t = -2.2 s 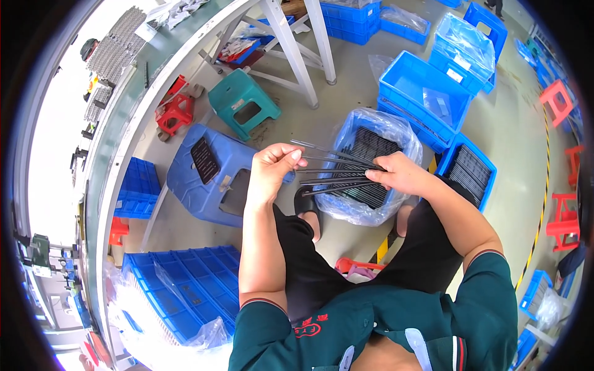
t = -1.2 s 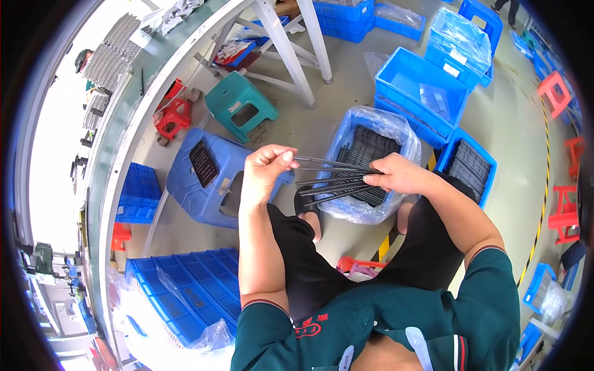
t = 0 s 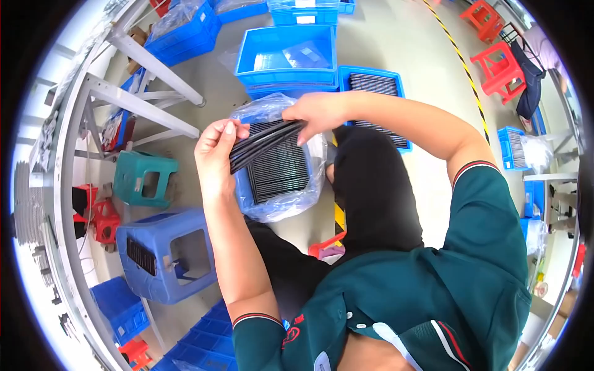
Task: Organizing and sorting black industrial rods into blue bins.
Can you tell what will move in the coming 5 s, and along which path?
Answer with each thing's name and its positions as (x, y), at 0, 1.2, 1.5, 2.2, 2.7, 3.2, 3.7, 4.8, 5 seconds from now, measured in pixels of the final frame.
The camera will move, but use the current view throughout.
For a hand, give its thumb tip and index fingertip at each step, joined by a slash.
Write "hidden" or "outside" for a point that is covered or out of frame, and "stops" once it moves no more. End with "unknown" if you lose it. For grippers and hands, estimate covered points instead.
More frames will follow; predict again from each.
bunch of black rods: (265, 142) (370, 119) (371, 122) hidden hidden hidden hidden hidden hidden
left hand: (230, 123)/(236, 122) (207, 162)/(212, 161) (209, 159)/(214, 158) (205, 162)/(210, 160) (198, 167)/(203, 164) stops
right hand: (300, 145)/(294, 125) (384, 125)/(382, 117) (384, 131)/(382, 124) (381, 128)/(378, 123) (381, 127)/(378, 124) (380, 122)/(377, 119) (380, 131)/(378, 130) (377, 120)/(377, 119) (372, 121)/(377, 113)

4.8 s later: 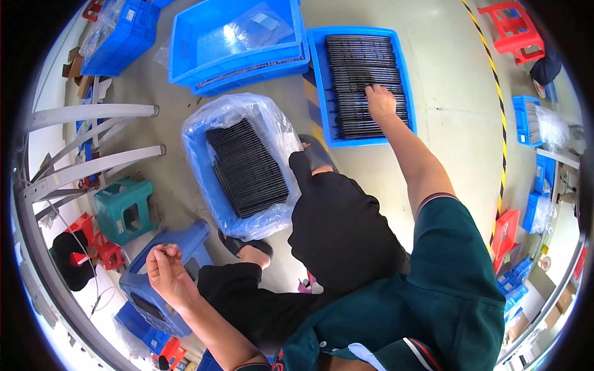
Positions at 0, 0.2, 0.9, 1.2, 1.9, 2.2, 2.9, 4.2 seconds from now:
small metal sleeve: (163, 251) (164, 252) (164, 257) (164, 259) (162, 269) (160, 281) (156, 313) (153, 319)
left hand: (157, 254)/(161, 248) (157, 255)/(161, 248) (157, 259)/(161, 252) (157, 261)/(161, 254) (154, 272)/(157, 264) (150, 284)/(151, 275) (149, 315)/(153, 307) (147, 320)/(150, 312)
right hand: (371, 96)/(370, 94) (364, 98)/(371, 86) (366, 111)/(371, 98) (370, 116)/(374, 105) (374, 114)/(374, 109) (294, 59)/(291, 55) (258, 128)/(253, 118) (240, 119)/(244, 115)

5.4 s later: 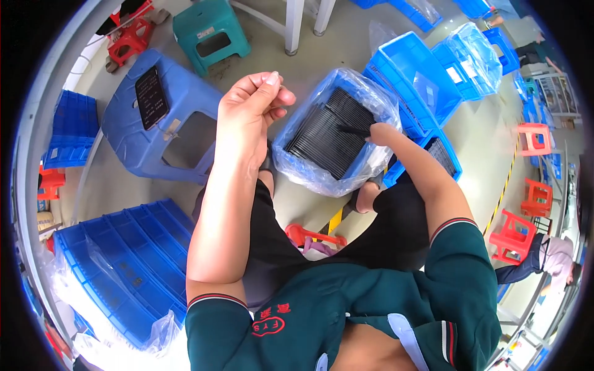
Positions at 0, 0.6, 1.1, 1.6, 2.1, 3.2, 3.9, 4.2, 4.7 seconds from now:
bunch of black rods: (355, 131) (410, 81) (380, 101) (376, 110) (379, 115) (366, 114) (364, 125) (366, 123) (364, 115)
small metal sleeve: hidden hidden (295, 94) (305, 107) (308, 116) hidden (299, 120) (306, 120) hidden
left hand: (273, 76)/(277, 81) (279, 71)/(282, 77) (290, 82)/(296, 88) (303, 96)/(306, 101) (296, 104)/(306, 110) (291, 102)/(291, 94) (297, 120)/(297, 114) (298, 116)/(302, 115) (310, 117)/(311, 108)
right hand: (366, 139)/(373, 136) (413, 118)/(409, 126) (397, 131)/(403, 136) (393, 137)/(404, 138) (395, 139)/(404, 137) (386, 139)/(396, 139) (386, 145)/(396, 143) (388, 143)/(397, 142) (384, 136)/(393, 139)

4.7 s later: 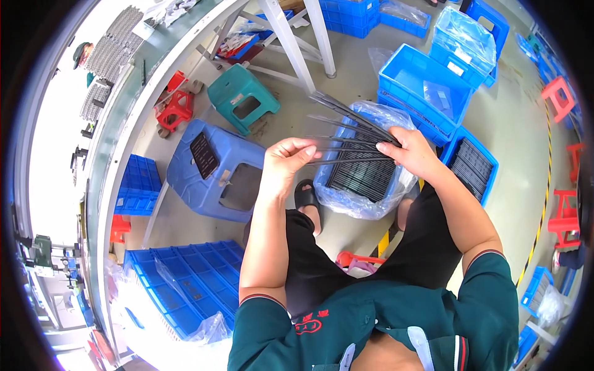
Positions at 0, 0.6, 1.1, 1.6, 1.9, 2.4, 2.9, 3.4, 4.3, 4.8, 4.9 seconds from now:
bunch of black rods: (355, 135) (352, 142) (351, 145) (347, 156) (345, 158) (349, 160) (342, 175) (342, 176) (341, 177) (341, 179) (337, 180)
left hand: (311, 148)/(312, 142) (302, 146)/(303, 141) (304, 146)/(305, 142) (296, 143)/(298, 141) (305, 148)/(306, 145) (288, 137)/(292, 136) (291, 146)/(293, 145) (294, 150)/(295, 148) (293, 147)/(297, 147) (288, 145)/(290, 145) (287, 143)/(291, 143)
right hand: (379, 147)/(392, 148) (377, 153)/(389, 151) (377, 154)/(391, 152) (374, 161)/(384, 163) (373, 162)/(385, 162) (374, 163)/(380, 179) (371, 175)/(378, 191) (373, 177)/(380, 190) (368, 177)/(379, 189) (367, 180)/(380, 190) (366, 182)/(380, 192)

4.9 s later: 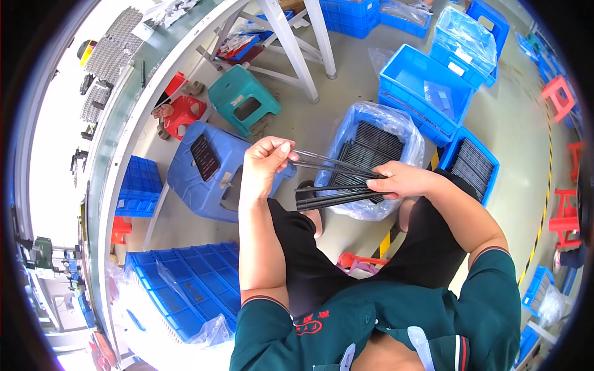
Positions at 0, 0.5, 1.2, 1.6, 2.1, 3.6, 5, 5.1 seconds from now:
bunch of black rods: (338, 182) (340, 181) (391, 137) (435, 153) (464, 163) (468, 163) hidden hidden
left hand: (287, 144)/(291, 145) (296, 147)/(298, 145) (368, 102)/(374, 105) (366, 104)/(367, 103) (327, 122)/(327, 123) stops
right hand: (368, 183)/(381, 193) (369, 184)/(382, 191) (410, 162)/(415, 146) (434, 165)/(440, 162) (467, 164)/(466, 162) (474, 171)/(473, 164) (460, 152)/(468, 150) (461, 146)/(469, 145)

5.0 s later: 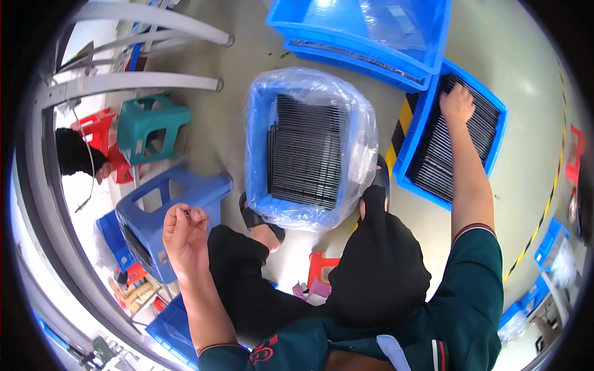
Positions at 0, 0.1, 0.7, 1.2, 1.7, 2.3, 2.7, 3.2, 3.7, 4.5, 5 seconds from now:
bunch of black rods: hidden hidden hidden hidden hidden hidden hidden (305, 174) (307, 164) (323, 144) (203, 155)
small metal sleeve: (187, 214) (183, 220) (180, 270) (169, 283) (159, 293) (159, 296) (158, 297) (161, 295) (158, 294) hidden hidden
left hand: (179, 211)/(187, 206) (174, 219)/(182, 214) (169, 269)/(179, 263) (152, 287)/(164, 283) (153, 297)/(158, 293) (151, 296)/(157, 295) (148, 298)/(158, 296) (151, 299)/(159, 294) (150, 294)/(157, 286) (149, 277)/(155, 271) (136, 250)/(140, 247)
right hand: (446, 94)/(458, 89) (446, 88)/(460, 83) (327, 115)/(326, 104) (337, 131)/(335, 118) (327, 164)/(330, 163) (307, 189)/(302, 178) (316, 175)/(316, 170) (321, 175)/(320, 169) (324, 158)/(327, 154) (349, 133)/(350, 126) (234, 180)/(262, 175)

